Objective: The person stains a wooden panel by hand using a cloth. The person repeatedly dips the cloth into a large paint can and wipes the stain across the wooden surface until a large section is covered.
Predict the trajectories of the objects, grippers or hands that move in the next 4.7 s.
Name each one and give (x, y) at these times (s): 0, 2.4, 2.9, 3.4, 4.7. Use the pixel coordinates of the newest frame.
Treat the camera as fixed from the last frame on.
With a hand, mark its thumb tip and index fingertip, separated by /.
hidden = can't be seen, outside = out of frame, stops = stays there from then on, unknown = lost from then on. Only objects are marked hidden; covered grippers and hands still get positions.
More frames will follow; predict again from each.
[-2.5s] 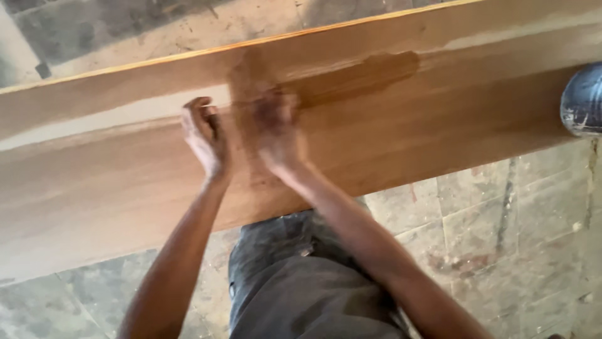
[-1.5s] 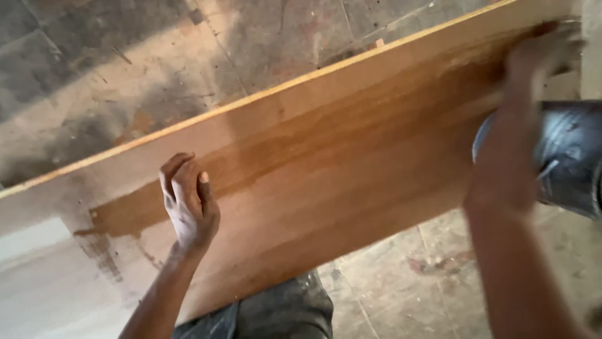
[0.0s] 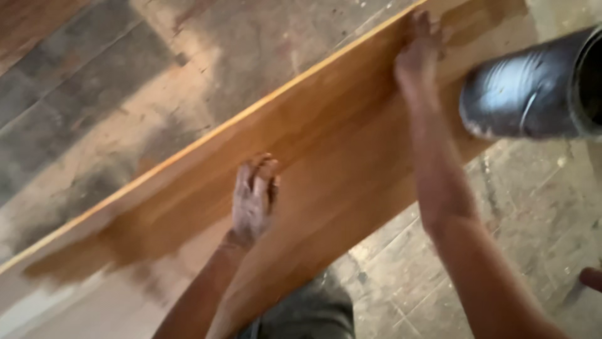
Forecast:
striped stain-soaked cloth: (428, 36) hidden (161, 203) outside hidden
left hand: (271, 174)/(270, 160) outside unknown

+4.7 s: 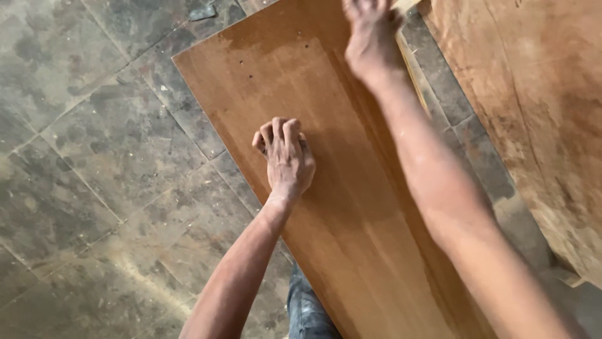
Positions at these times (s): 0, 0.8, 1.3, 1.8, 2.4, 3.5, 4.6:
striped stain-soaked cloth: hidden (385, 140) outside outside outside outside outside
left hand: (301, 137)/(300, 126) (303, 146)/(306, 134) (315, 154)/(323, 143) (406, 327)/(429, 316) outside outside outside
right hand: (366, 22)/outside (369, 169)/(375, 127) outside outside/(489, 331) outside outside outside

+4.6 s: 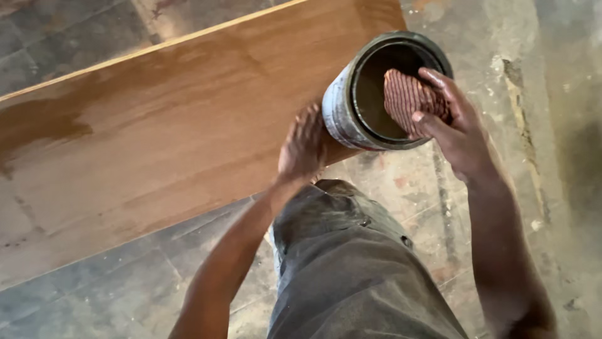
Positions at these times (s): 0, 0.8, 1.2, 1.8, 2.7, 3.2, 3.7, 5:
striped stain-soaked cloth: (412, 102) (384, 95) (379, 93) (398, 95) (431, 105) (433, 107) (436, 108) (397, 90)
left hand: (327, 147)/(320, 115) (331, 196)/(338, 176) (138, 202)/(117, 182) (262, 123)/(237, 95) outside outside outside (339, 128)/(336, 114)
right hand: (416, 118)/(422, 73) (384, 112)/(393, 71) (377, 107)/(382, 68) (418, 94)/(418, 60) (451, 115)/(455, 78) (449, 117)/(452, 80) (450, 115)/(453, 78) (391, 99)/(402, 78)

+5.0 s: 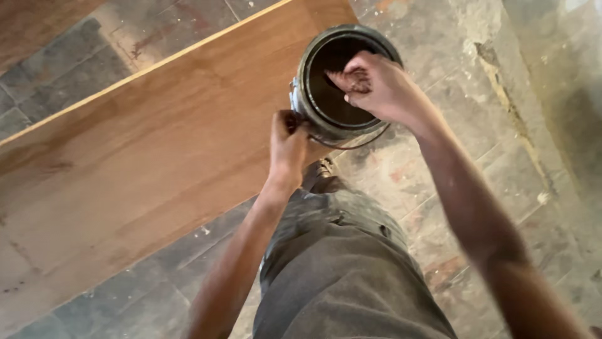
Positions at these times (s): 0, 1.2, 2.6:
striped stain-soaked cloth: (350, 81) (367, 84) (379, 81)
right hand: (346, 90)/(353, 70) (378, 56)/(360, 50) (398, 61)/(375, 54)

